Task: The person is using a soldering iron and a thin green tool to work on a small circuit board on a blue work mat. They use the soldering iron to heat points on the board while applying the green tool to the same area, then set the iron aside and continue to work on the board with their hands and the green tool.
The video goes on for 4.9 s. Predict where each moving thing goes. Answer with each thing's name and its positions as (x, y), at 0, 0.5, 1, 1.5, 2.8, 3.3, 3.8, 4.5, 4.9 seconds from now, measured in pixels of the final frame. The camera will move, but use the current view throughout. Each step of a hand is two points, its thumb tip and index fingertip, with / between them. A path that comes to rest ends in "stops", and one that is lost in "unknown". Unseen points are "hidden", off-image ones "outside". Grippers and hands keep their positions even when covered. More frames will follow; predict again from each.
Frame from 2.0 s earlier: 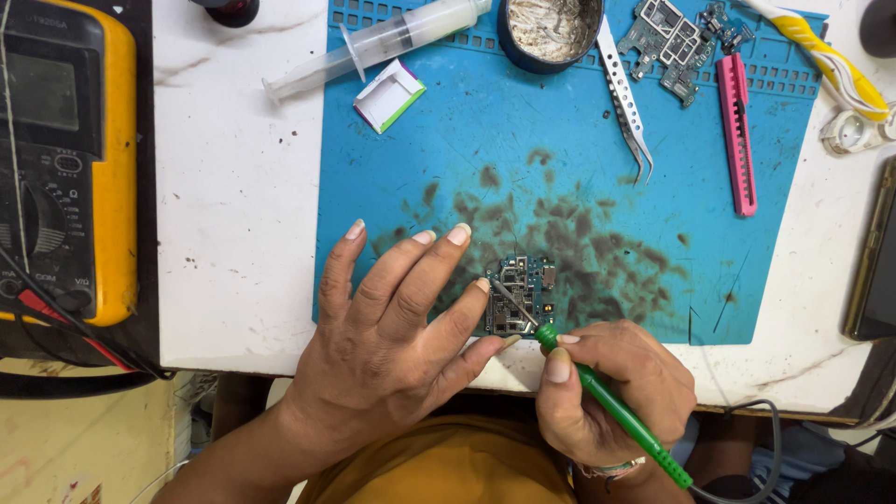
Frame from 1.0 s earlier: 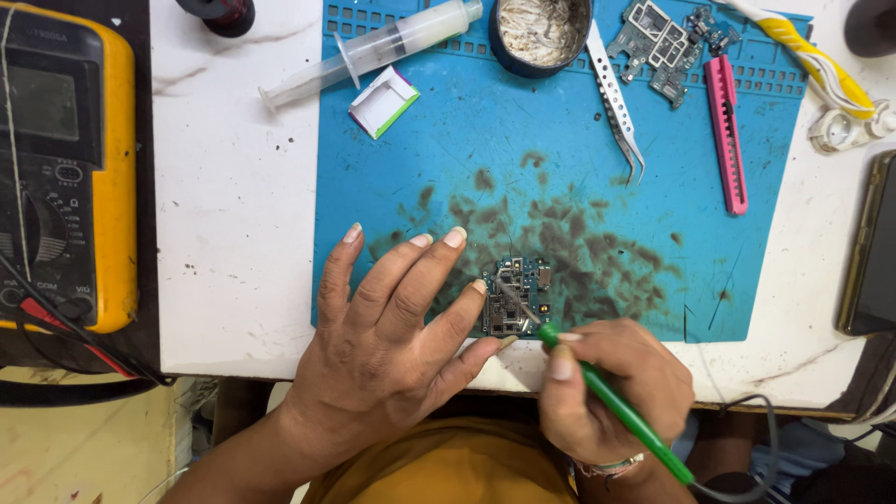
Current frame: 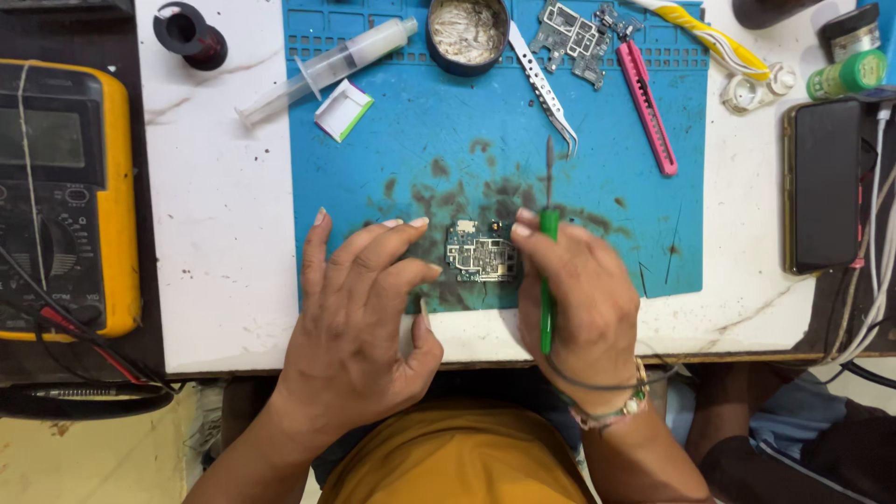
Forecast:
green soldering iron: (549, 249) (566, 250) (586, 356) (569, 355) stops
small circuit board: (483, 252) (467, 242) (475, 239) stops
left hand: (422, 317)/(424, 268) (435, 305)/(449, 259) (453, 313)/(459, 282) stops
right hand: (519, 270)/(525, 231) (534, 255)/(550, 210) (548, 330)/(565, 315) (533, 335)/(550, 318) (526, 332)/(548, 316) (526, 331)/(546, 318) (530, 330)/(550, 315) (535, 327)/(552, 316) (539, 327)/(554, 313)

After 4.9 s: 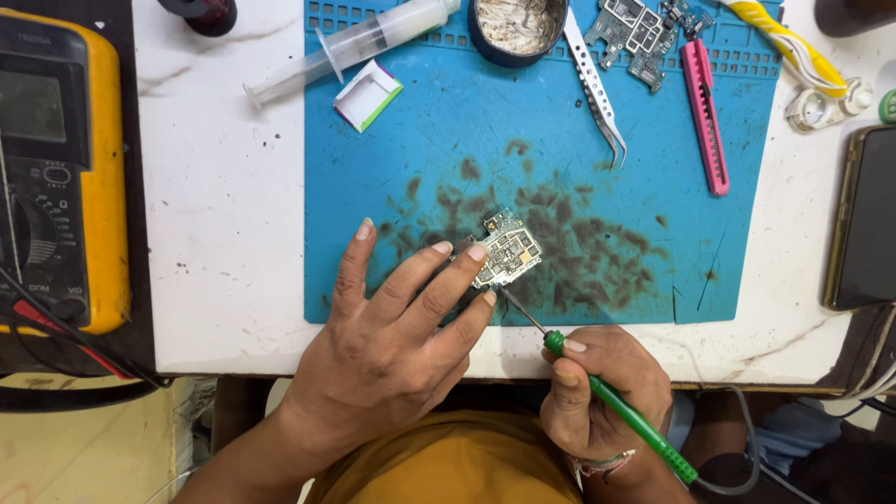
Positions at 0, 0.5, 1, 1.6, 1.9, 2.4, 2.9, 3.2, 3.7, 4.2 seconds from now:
green soldering iron: (598, 385) (602, 380) (602, 380) (600, 386) (633, 391) (660, 383) (625, 355) (616, 357) (608, 350) (609, 351)
small circuit board: (500, 249) (501, 250) (502, 247) (500, 250) (500, 261) (504, 269) (462, 249) stops
left hand: (472, 336)/(480, 300) (470, 339)/(480, 300) (470, 337)/(480, 298) (471, 334)/(481, 295) (469, 324)/(469, 278) (500, 314)/(510, 237) (477, 295)/(473, 230) (478, 304)/(476, 257) (478, 301)/(475, 265) (479, 302)/(476, 267)
right hand: (565, 356)/(582, 341) (566, 353)/(584, 340) (568, 355)/(585, 343) (572, 360)/(589, 347) (611, 378)/(624, 356) (646, 372)/(648, 349) (587, 329)/(605, 315) (574, 319)/(593, 314) (564, 311)/(584, 307) (565, 313)/(585, 309)

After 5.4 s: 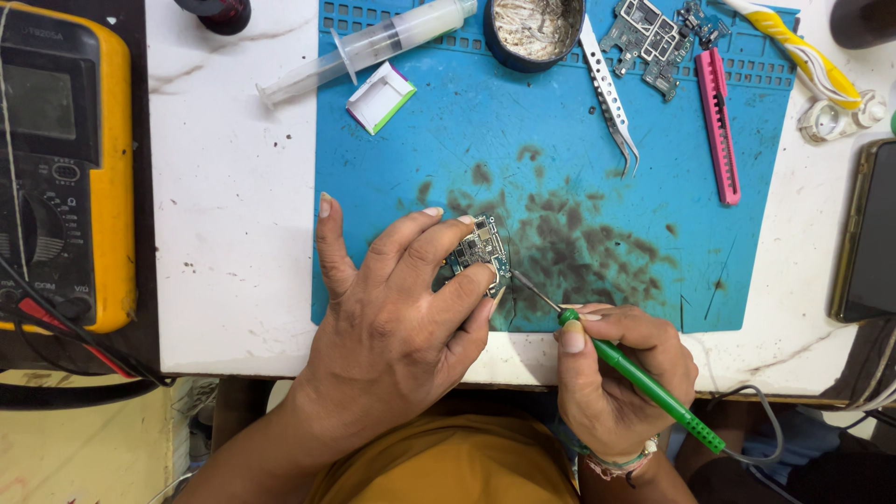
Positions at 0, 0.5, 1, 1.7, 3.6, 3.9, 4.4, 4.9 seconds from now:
green soldering iron: (616, 360) (615, 360) (611, 363) (609, 363) (612, 363) (609, 362) (603, 356) (732, 347)
small circuit board: (473, 256) (473, 255) (472, 255) (471, 256) (472, 256) (472, 256) (472, 252) (480, 218)
left hand: (490, 308)/(485, 276) (490, 306)/(486, 275) (490, 307)/(486, 275) (489, 314)/(484, 279) (490, 311)/(485, 277) (492, 310)/(485, 277) (488, 308)/(483, 274) (480, 275)/(494, 221)
right hand: (574, 320)/(594, 317) (571, 321)/(593, 319) (567, 323)/(590, 320) (566, 324)/(587, 320) (570, 323)/(591, 320) (566, 322)/(587, 318) (563, 319)/(585, 314) (701, 328)/(695, 314)

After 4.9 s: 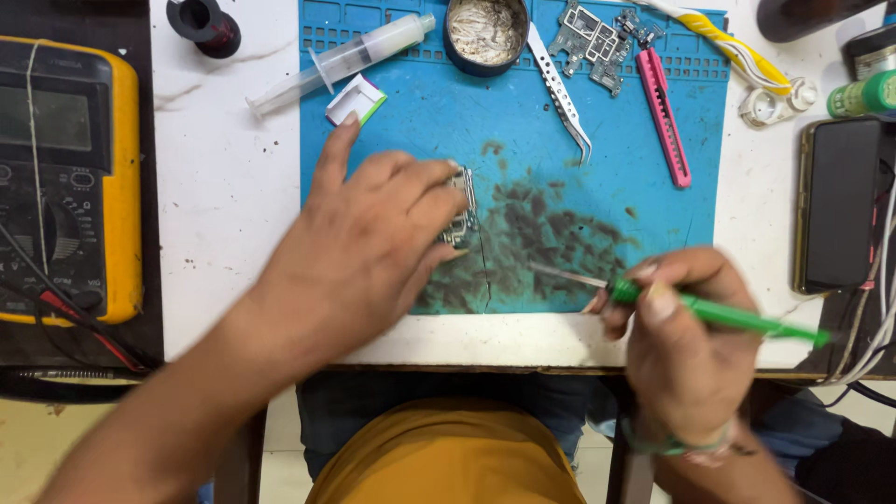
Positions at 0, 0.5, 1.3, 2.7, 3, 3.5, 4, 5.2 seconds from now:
green soldering iron: (679, 304) (617, 180) (586, 227) (586, 230) (588, 226) (596, 226) stops
small circuit board: (445, 204) (434, 190) (444, 188) stops
left hand: (449, 256)/(458, 206) (436, 235)/(440, 145) (434, 233)/(460, 146) (437, 237)/(468, 143) stops
right hand: (649, 289)/(646, 279) (574, 178)/(585, 165) (539, 223)/(553, 211) (539, 224)/(552, 213) (540, 224)/(553, 213) (552, 219)/(563, 211) stops

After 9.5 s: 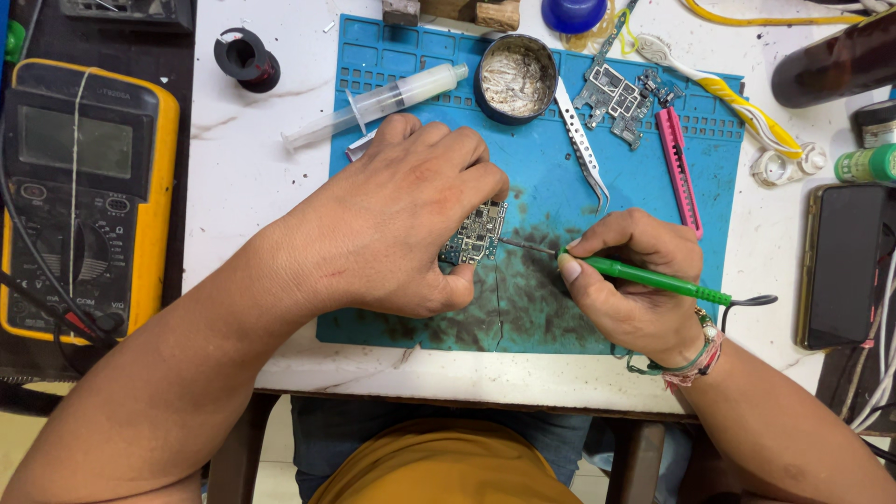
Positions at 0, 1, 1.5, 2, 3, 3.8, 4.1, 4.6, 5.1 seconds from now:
green soldering iron: (615, 269) (617, 267) (638, 260) (618, 286) (610, 288) (617, 274) stops
left hand: (458, 276)/(489, 193) (461, 277)/(491, 196) (455, 286)/(487, 208) (463, 285)/(502, 207) (451, 289)/(500, 215) stops
right hand: (571, 258)/(582, 253) (572, 255)/(584, 250) (592, 256)/(604, 252) (574, 275)/(591, 274) (567, 276)/(579, 270) (571, 265)/(582, 258) (571, 259)/(582, 250) (577, 256)/(587, 249) (578, 255)/(589, 247)

